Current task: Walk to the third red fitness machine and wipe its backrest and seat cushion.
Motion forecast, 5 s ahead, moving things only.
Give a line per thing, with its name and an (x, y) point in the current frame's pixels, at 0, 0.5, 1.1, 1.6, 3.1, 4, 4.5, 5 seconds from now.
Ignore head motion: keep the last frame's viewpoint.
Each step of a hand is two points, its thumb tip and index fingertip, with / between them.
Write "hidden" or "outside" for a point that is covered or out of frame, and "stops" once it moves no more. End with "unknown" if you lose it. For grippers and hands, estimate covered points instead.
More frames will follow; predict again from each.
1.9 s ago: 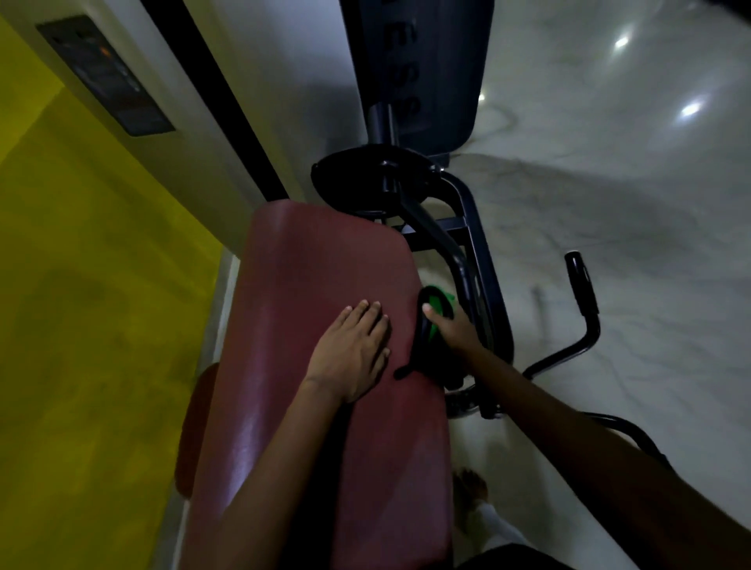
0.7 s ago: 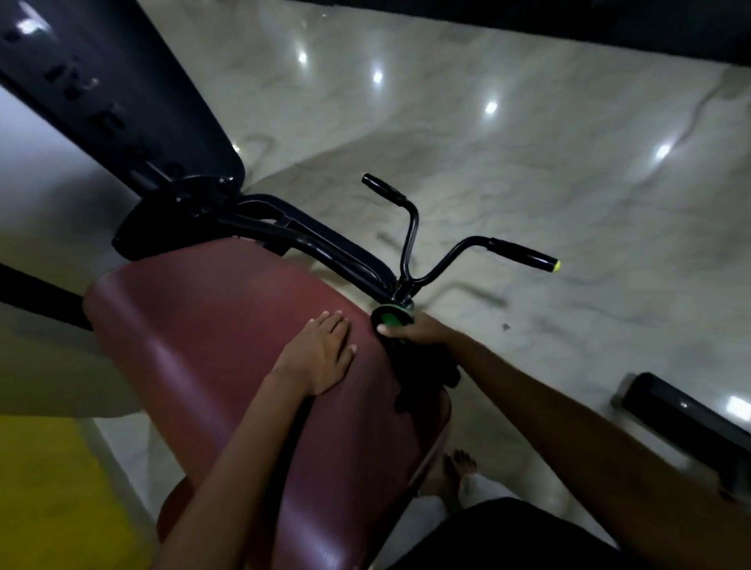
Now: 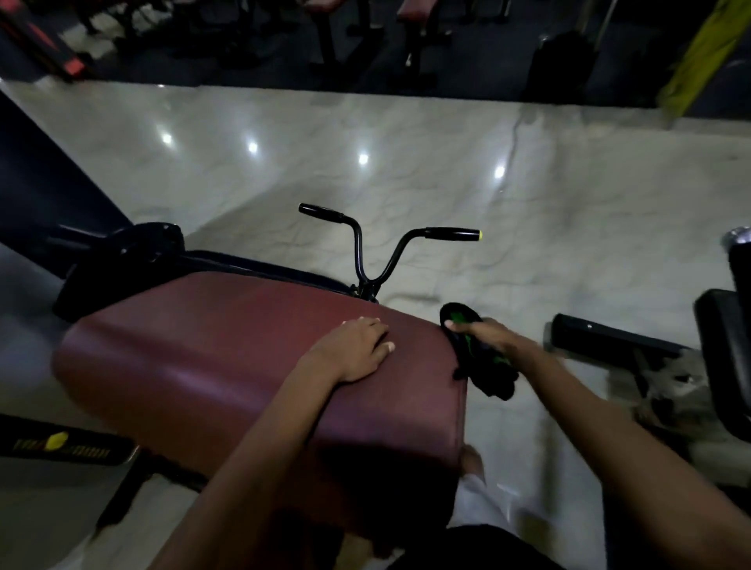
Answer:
green and black cleaning cloth: (478, 350) (479, 385) (476, 452) (401, 481) (329, 434) (273, 427) (234, 433) (181, 387)
left hand: (392, 343)/(388, 326) (413, 359)/(407, 338) (407, 380)/(401, 367) (353, 406)/(363, 383) (157, 426)/(204, 353) (166, 418)/(202, 352) (100, 408)/(160, 342) (53, 389)/(120, 335)
right hand: (443, 322)/(461, 331) (454, 352)/(474, 358) (458, 426)/(482, 421) (399, 530)/(389, 424) (287, 452)/(311, 386) (245, 465)/(265, 384) (222, 466)/(228, 384) (171, 385)/(197, 334)

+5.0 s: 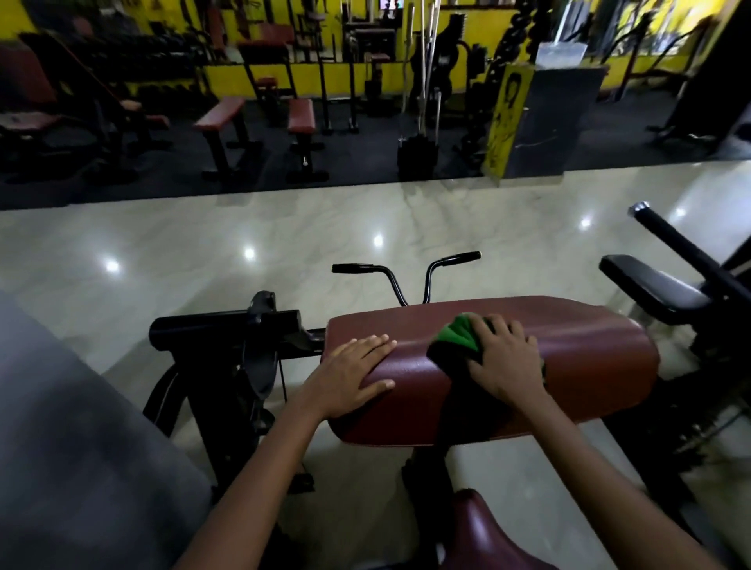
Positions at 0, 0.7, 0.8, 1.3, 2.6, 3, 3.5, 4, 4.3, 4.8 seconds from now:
green and black cleaning cloth: (475, 349) (387, 399) (387, 389) (393, 416) (509, 405) (540, 401) (581, 384) (621, 397) (645, 382) (658, 347)
left hand: (394, 380)/(395, 337) (334, 363)/(349, 344) (335, 358)/(351, 342) (359, 357)/(361, 338) (469, 365)/(430, 336) (484, 367)/(442, 329) (521, 378)/(477, 326) (550, 379)/(510, 327) (562, 377)/(520, 328) (600, 376)/(558, 324)
right hand: (466, 351)/(472, 307) (379, 432)/(347, 385) (374, 424)/(345, 383) (399, 436)/(365, 439) (516, 422)/(481, 423) (557, 410)/(512, 410) (596, 405)/(546, 384) (636, 403)/(588, 399) (648, 403)/(620, 369) (655, 339)/(655, 316)

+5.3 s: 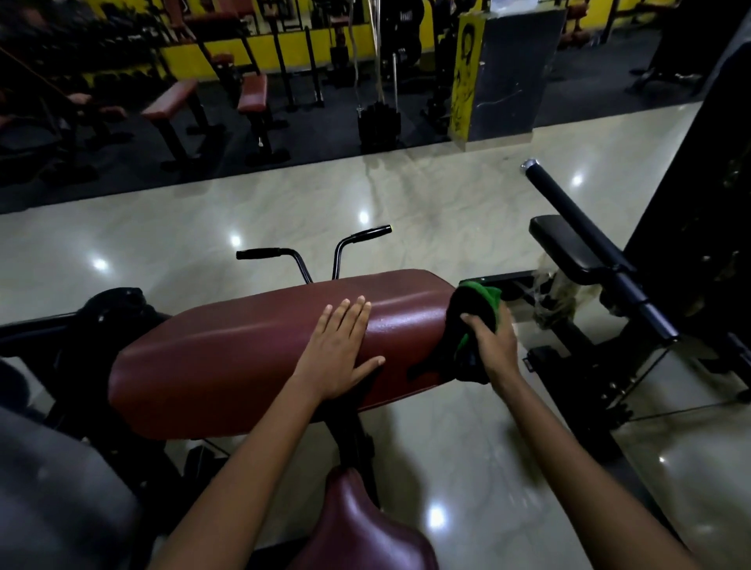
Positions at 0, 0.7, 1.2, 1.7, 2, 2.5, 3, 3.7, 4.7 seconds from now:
green and black cleaning cloth: (472, 329) (434, 402) (407, 412) (340, 434) (306, 439) (328, 438) (323, 432) (260, 446) (195, 338)
left hand: (381, 358)/(363, 311) (389, 364)/(420, 341) (340, 378)/(372, 359) (274, 386)/(308, 365) (261, 390)/(297, 368) (265, 389)/(297, 367) (263, 389)/(297, 367) (223, 383)/(257, 365) (162, 385)/(177, 345)
right hand: (469, 322)/(482, 306) (439, 384)/(437, 386) (407, 393)/(419, 402) (340, 408)/(348, 412) (337, 424)/(317, 406) (358, 423)/(344, 399) (357, 410)/(344, 386) (293, 420)/(297, 411) (165, 340)/(215, 299)

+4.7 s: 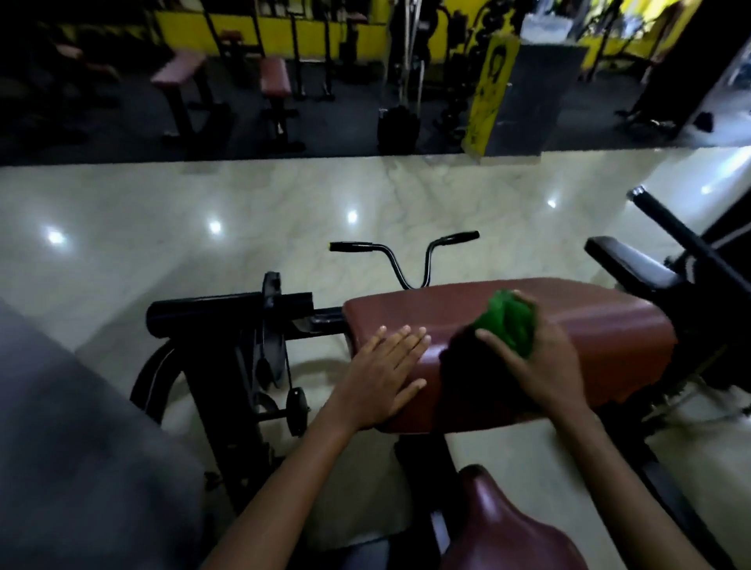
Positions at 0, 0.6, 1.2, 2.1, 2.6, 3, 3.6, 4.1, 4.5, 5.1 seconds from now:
green and black cleaning cloth: (499, 335) (437, 345) (442, 337) (495, 362) (494, 363) (441, 349) (361, 346) (359, 375) (357, 402) (352, 417)
left hand: (421, 380)/(420, 339) (398, 389)/(367, 344) (381, 388)/(364, 346) (494, 498)/(451, 462) (476, 543)/(426, 511) (455, 444)/(406, 435) (463, 387)/(412, 412) (455, 389)/(409, 412) (455, 392)/(411, 413) (473, 399)/(433, 415)
right hand: (476, 335)/(507, 298) (412, 373)/(399, 320) (435, 361)/(422, 311) (501, 381)/(458, 341) (499, 385)/(456, 347) (457, 368)/(412, 342) (362, 375)/(331, 366) (363, 395)/(351, 389) (366, 420)/(357, 424) (370, 431)/(340, 429)

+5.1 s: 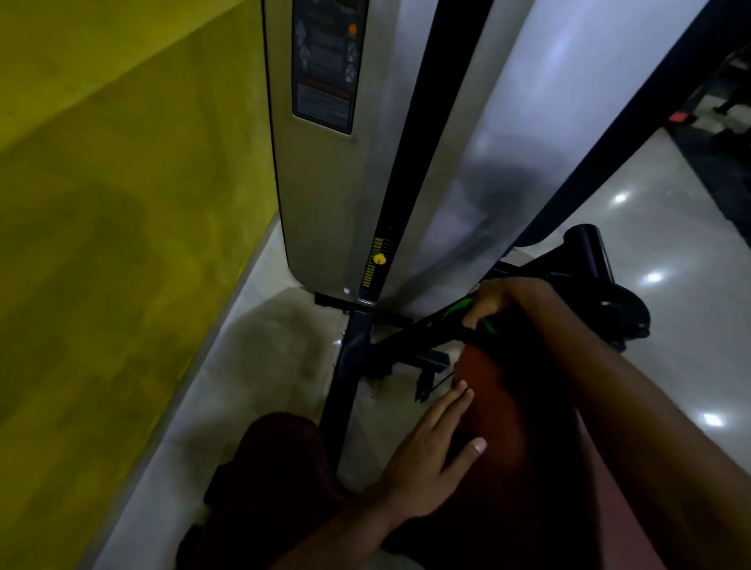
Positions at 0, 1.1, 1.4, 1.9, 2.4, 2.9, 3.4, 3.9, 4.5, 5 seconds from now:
green and black cleaning cloth: (481, 326) (342, 510) (310, 522) (344, 514) (339, 522) (332, 523) (309, 539) (253, 552) outside (237, 526)
left hand: (483, 436)/(473, 384) (278, 477)/(297, 449) (279, 480)/(297, 454) (271, 474)/(294, 454) (269, 491)/(303, 485) (277, 477)/(291, 491) (292, 482)/(314, 490) (307, 519)/(320, 552) stops
right hand: (466, 333)/(471, 321) (322, 491)/(359, 478) (290, 525)/(322, 487) (327, 508)/(366, 497) (315, 524)/(356, 497) (293, 520)/(349, 500) (288, 520)/(333, 532) (257, 509)/(280, 560) outside (253, 477)/(252, 542)

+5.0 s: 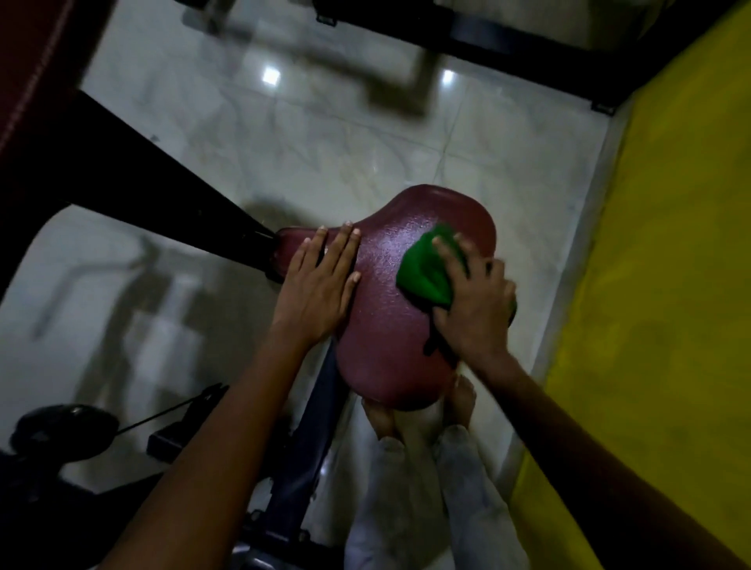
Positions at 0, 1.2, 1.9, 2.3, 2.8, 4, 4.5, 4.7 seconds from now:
green and black cleaning cloth: (446, 276) (401, 368) (405, 234) (371, 216) (390, 199) (451, 178) (435, 180) (453, 182)
left hand: (352, 271)/(348, 234) (337, 274)/(342, 243) (350, 280)/(323, 245) (351, 281)/(321, 253) (356, 275)/(320, 249) (380, 280)/(353, 241) (388, 279)/(362, 237) (394, 270)/(373, 230)
right hand: (430, 329)/(426, 255) (403, 398)/(358, 375) (409, 256)/(374, 206) (361, 211)/(335, 208) (380, 202)/(357, 206) (417, 186)/(413, 175) (408, 190)/(402, 175) (421, 182)/(417, 169)

